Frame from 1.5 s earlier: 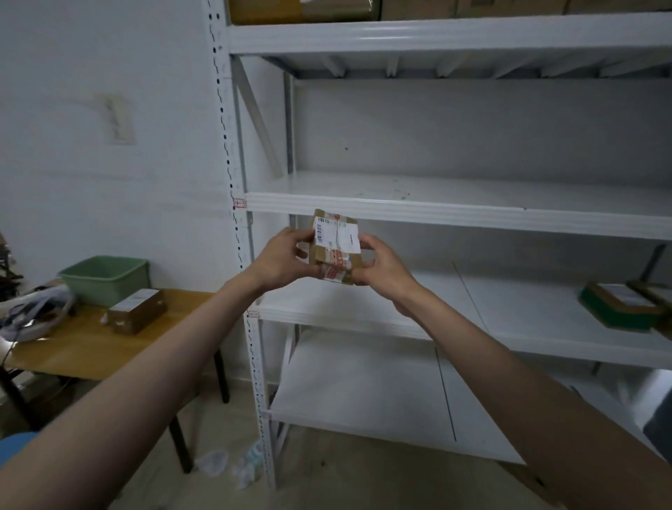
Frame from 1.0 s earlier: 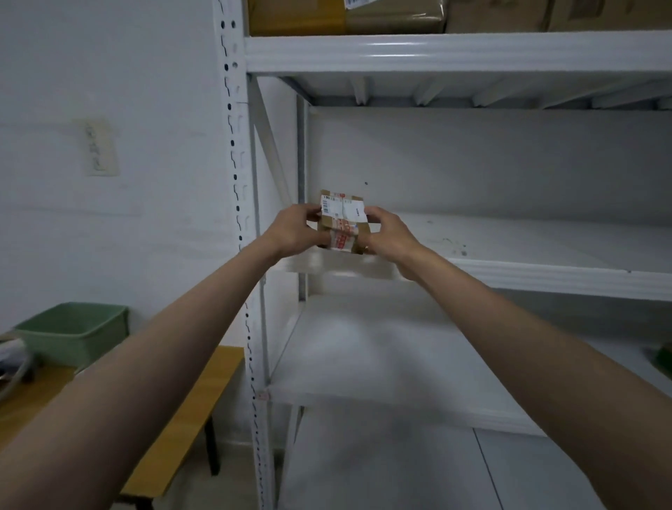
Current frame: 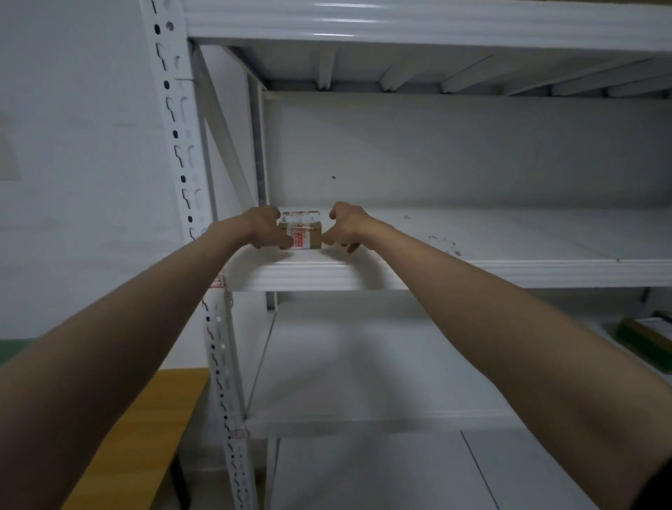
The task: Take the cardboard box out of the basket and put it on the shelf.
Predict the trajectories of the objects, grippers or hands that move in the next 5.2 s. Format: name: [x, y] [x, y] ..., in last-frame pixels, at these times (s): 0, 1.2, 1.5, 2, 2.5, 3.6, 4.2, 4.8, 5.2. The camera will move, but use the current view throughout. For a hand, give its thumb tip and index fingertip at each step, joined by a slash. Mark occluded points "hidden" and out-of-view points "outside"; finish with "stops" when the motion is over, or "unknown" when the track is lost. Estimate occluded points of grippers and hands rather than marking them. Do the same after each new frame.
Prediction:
left hand: [292, 244]/[279, 223] outside unknown
right hand: [323, 239]/[328, 224] outside unknown

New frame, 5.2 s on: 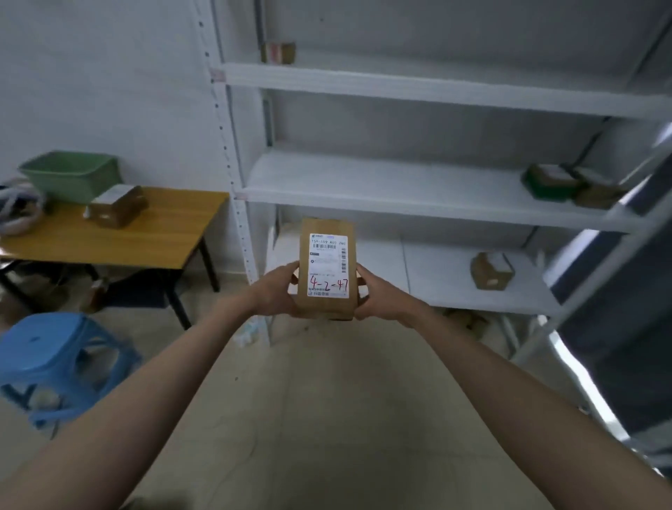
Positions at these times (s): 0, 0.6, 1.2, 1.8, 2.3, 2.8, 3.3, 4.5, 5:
cardboard box labeled 4-2-47: [328, 268] [489, 225] [525, 190] [535, 180] [520, 178] [516, 181] stops
left hand: [303, 315]/[309, 264] [478, 261]/[486, 224] [509, 208]/[521, 178] [522, 192]/[528, 169] [524, 179]/[518, 167] [517, 184]/[510, 168] [463, 187]/[457, 177] outside outside
right hand: [352, 318]/[343, 262] [504, 265]/[512, 222] [535, 211]/[547, 187] [549, 188]/[555, 177] [547, 179]/[543, 174] [555, 180]/[552, 177] [492, 182]/[479, 171] [193, 388]/[157, 402] outside

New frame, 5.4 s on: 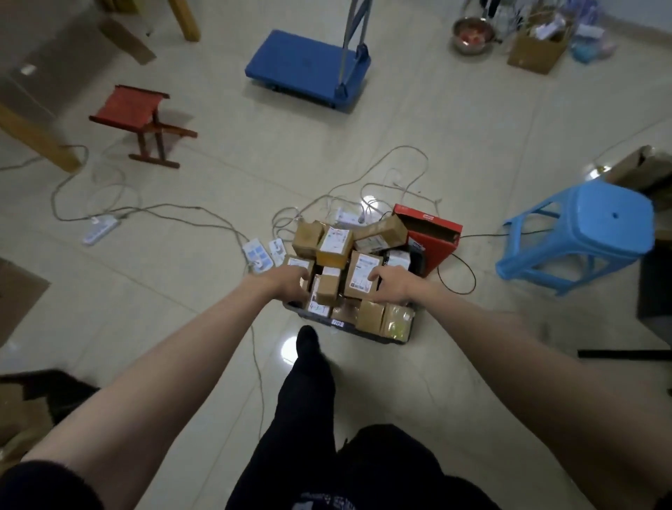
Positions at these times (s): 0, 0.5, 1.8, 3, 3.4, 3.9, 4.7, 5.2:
yellow-taped cardboard box with white label: [335, 246] [335, 246] [368, 250] outside hidden hidden hidden hidden
left hand: [310, 298]/[306, 278] [310, 259]/[306, 252] [341, 254]/[343, 244] outside unknown
right hand: [367, 299]/[369, 277] [347, 262]/[352, 256] [376, 266]/[384, 258] outside unknown

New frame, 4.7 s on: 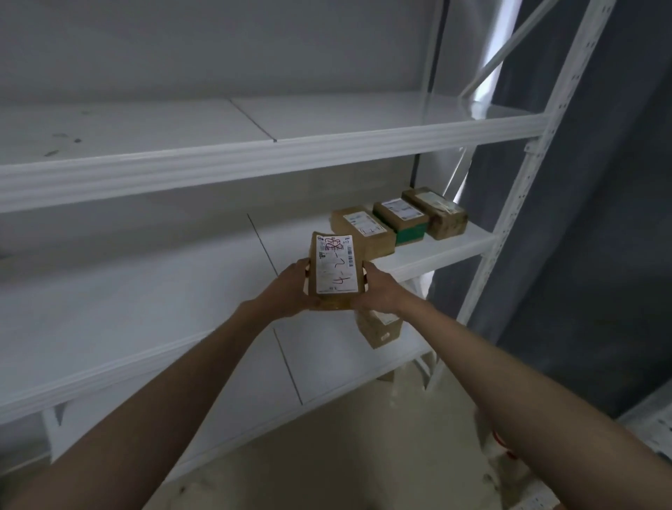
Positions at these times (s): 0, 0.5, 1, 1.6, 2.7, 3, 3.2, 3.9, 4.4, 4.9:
yellow-taped cardboard box with white label: [336, 270] [329, 241] [321, 228] [320, 238] stops
left hand: [327, 303]/[317, 259] [323, 265]/[307, 242] [322, 244]/[307, 231] [285, 255]/[272, 229] unknown
right hand: [339, 297]/[347, 258] [338, 254]/[334, 235] [332, 240]/[329, 227] [319, 231]/[309, 210] unknown

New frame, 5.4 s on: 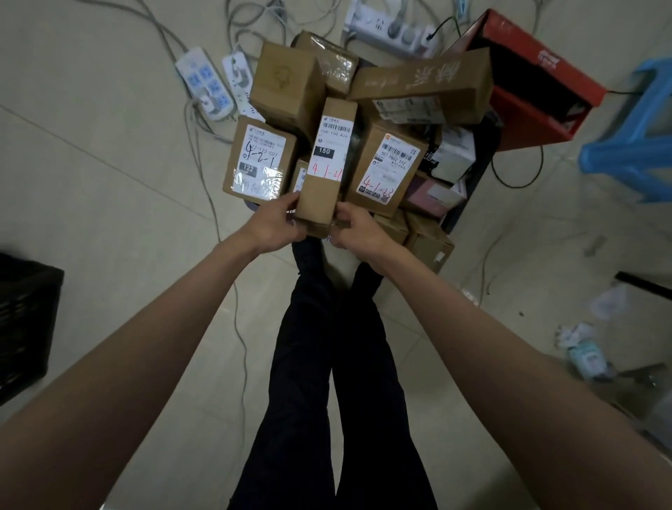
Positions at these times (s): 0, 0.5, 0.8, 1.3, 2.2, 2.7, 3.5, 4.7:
long narrow cardboard box: [327, 166] [330, 179] [495, 121] outside outside outside outside outside
left hand: [303, 232]/[310, 197] [305, 305]/[316, 251] [471, 434]/[466, 328] unknown
right hand: [335, 240]/[328, 213] [342, 296]/[347, 253] [513, 402]/[544, 333] outside outside outside outside outside

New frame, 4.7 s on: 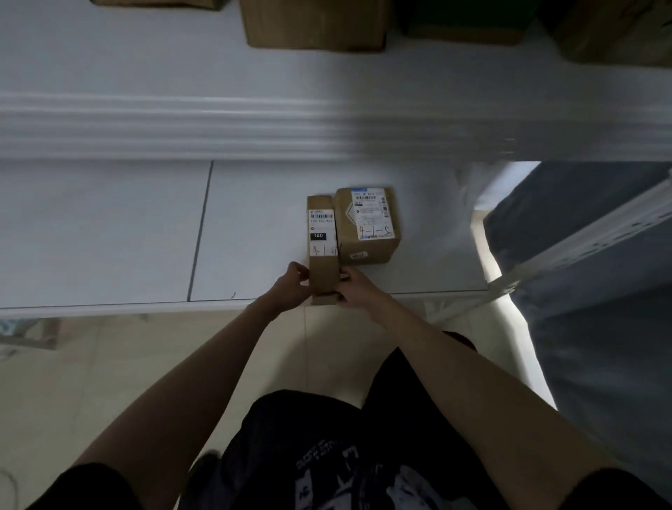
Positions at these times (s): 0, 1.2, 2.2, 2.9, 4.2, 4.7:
left hand: [320, 287]/[306, 276] outside unknown
right hand: [328, 284]/[329, 273] outside unknown

